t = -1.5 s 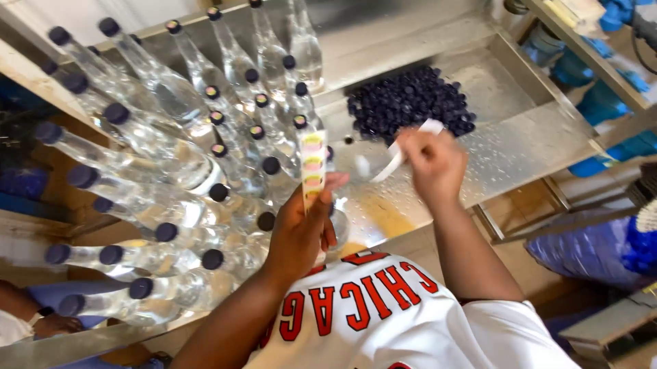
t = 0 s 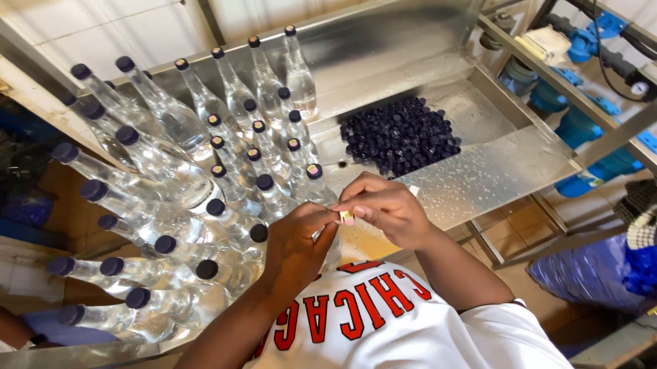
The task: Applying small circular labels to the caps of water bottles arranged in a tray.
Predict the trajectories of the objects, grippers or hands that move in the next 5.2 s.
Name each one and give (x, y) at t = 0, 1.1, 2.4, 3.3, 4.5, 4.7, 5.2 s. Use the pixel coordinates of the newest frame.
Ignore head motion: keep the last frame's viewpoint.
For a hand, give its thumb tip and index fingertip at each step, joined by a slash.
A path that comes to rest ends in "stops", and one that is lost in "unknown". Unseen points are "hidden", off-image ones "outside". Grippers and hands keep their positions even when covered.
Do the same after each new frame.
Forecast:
strip of round stickers: (344, 218) (272, 209) (288, 199) (269, 206) (259, 213) (257, 213) (288, 209)
left hand: (339, 220)/(343, 223) (262, 194)/(275, 191) (288, 202)/(290, 193) (269, 200)/(268, 190) (256, 213)/(258, 204) (253, 206)/(255, 201) (278, 205)/(283, 195)
right hand: (349, 207)/(335, 205) (306, 126)/(291, 107) (289, 191)/(287, 188) (269, 130)/(260, 137) (278, 114)/(258, 98) (245, 115)/(248, 108) (281, 200)/(266, 176)

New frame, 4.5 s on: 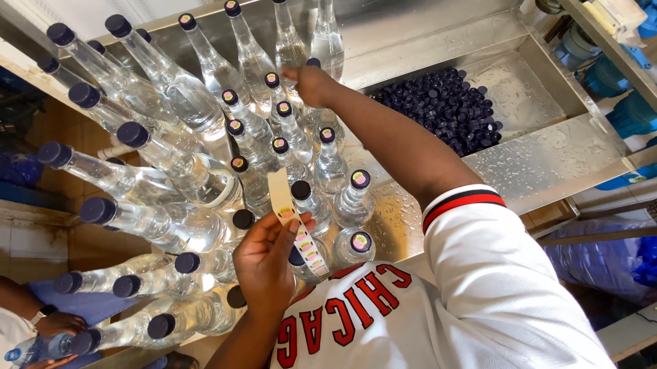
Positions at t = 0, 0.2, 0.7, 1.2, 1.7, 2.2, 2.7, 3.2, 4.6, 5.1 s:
strip of round stickers: (295, 225) (292, 223) (338, 234) (331, 217) (308, 219) (279, 218) (285, 226) (323, 303) (217, 326) (227, 364)
left hand: (293, 226)/(293, 213) (288, 216)/(288, 208) (324, 226)/(330, 213) (324, 227)/(341, 215) (297, 227)/(293, 210) (276, 224)/(271, 211) (281, 238)/(276, 229) (320, 287)/(326, 281) (216, 324)/(224, 304) (236, 325)/(245, 306)
right hand: (304, 88)/(280, 66) (275, 100)/(277, 87) (331, 224)/(317, 198) (358, 210)/(352, 214) (340, 76)/(326, 55) (340, 78)/(304, 58) (342, 62)/(328, 43) (318, 304)/(320, 281) (302, 258)/(301, 244) (202, 355)/(206, 325)

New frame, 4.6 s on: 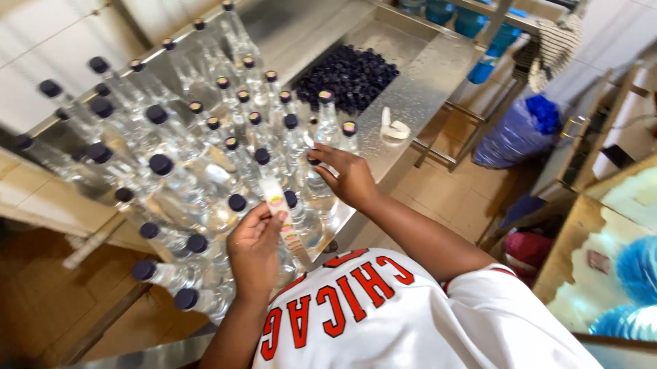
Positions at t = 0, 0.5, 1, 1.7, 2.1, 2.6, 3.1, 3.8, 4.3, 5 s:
strip of round stickers: (284, 220) (307, 232) (288, 215) (267, 216) (276, 216) (273, 213) (255, 223) (273, 217) (289, 221) (320, 256)
left hand: (284, 216)/(281, 204) (296, 220)/(296, 199) (280, 213)/(287, 203) (257, 215)/(247, 203) (263, 211)/(262, 205) (275, 214)/(275, 210) (241, 216)/(240, 213) (265, 210)/(258, 203) (289, 223)/(282, 209) (320, 266)/(319, 260)
right hand: (315, 167)/(310, 153) (289, 215)/(281, 191) (298, 187)/(291, 185) (296, 132)/(281, 122) (294, 136)/(297, 134) (273, 210)/(267, 202) (268, 162)/(259, 157) (279, 161)/(268, 146) (284, 217)/(279, 203) (281, 210)/(278, 198)

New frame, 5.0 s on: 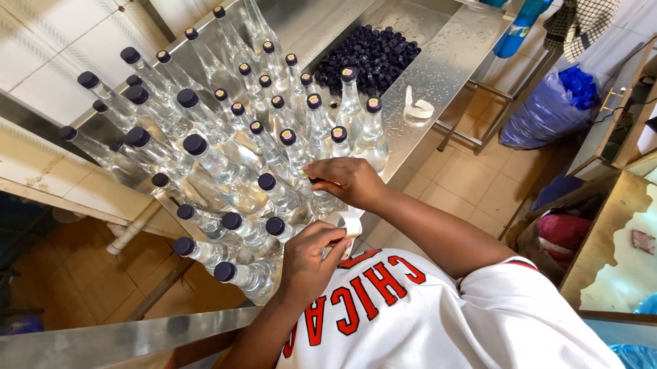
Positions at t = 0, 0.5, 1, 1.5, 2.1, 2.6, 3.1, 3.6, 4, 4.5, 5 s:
strip of round stickers: (349, 228) (320, 224) (319, 224) (307, 225) (304, 228) (354, 239) (343, 241) (340, 226) (376, 227) (253, 241) (159, 251)
left hand: (350, 238)/(348, 232) (320, 228)/(313, 212) (323, 238)/(305, 207) (307, 238)/(305, 226) (301, 240)/(294, 222) (339, 261)/(346, 253) (338, 263)/(339, 254) (344, 231)/(343, 228) (371, 232)/(377, 230) unknown
right hand: (309, 185)/(305, 173) (317, 182)/(316, 166) (315, 231)/(313, 207) (315, 209)/(310, 209) (298, 224)/(290, 212) (276, 186)/(258, 168) (301, 187)/(264, 181) (336, 239)/(329, 211) (376, 229)/(366, 224) (304, 238)/(296, 223) (272, 235)/(268, 222)

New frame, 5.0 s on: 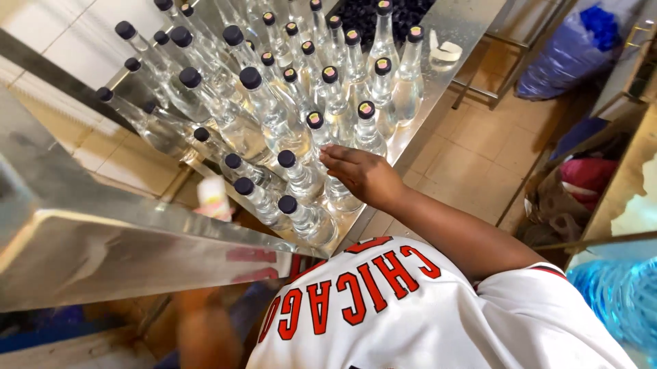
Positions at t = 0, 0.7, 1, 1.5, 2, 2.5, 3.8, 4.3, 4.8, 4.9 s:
strip of round stickers: (214, 198) (285, 195) (282, 172) (218, 196) (255, 196) (276, 195) (237, 191) (223, 230) (235, 247) (231, 239)
left hand: (212, 192)/(201, 184) (292, 184)/(284, 172) (270, 180)/(268, 175) (217, 191)/(206, 180) (252, 183)/(247, 184) (275, 203)/(280, 196) (238, 197)/(239, 192) (220, 226)/(225, 222) (218, 230)/(222, 230) (215, 230)/(220, 229)
right hand: (326, 171)/(321, 157) (278, 180)/(281, 164) (283, 162)/(281, 159) (291, 170)/(279, 153) (290, 168)/(284, 151) (276, 186)/(271, 180) (291, 205)/(284, 184) (222, 274)/(222, 216) (238, 249)/(250, 215) (240, 246)/(253, 219)

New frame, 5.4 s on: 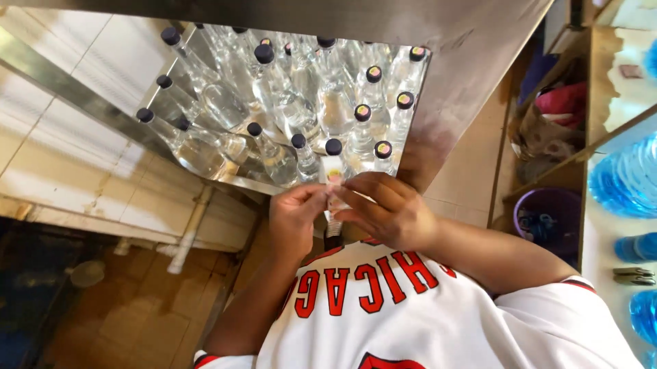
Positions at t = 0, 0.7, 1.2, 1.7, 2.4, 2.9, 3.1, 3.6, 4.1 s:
strip of round stickers: (334, 190) (334, 205) (305, 192) (265, 180) (162, 164) (131, 178) (144, 179) (105, 153) (115, 160)
clear bottle with dark cap: (334, 160) (334, 160) (334, 160) (334, 160) (331, 177) (339, 175) stops
clear bottle with dark cap: (216, 144) (216, 144) (216, 144) (216, 144) (216, 144) (216, 144) (216, 144) (216, 151) (134, 121)
left hand: (332, 189)/(335, 190) (345, 214)/(342, 214) (307, 200)/(311, 198) (262, 173)/(262, 172) (144, 160)/(138, 157) (113, 167)/(116, 166) (136, 168)/(140, 168) (104, 145)/(109, 146) (124, 144)/(132, 135)
right hand: (337, 213)/(339, 198) (331, 235)/(326, 191) (319, 184)/(300, 177) (318, 154)/(323, 148) (329, 150)/(335, 138) (226, 166)/(221, 154) (200, 154)/(191, 142) (208, 137)/(214, 123) (111, 137)/(110, 128)

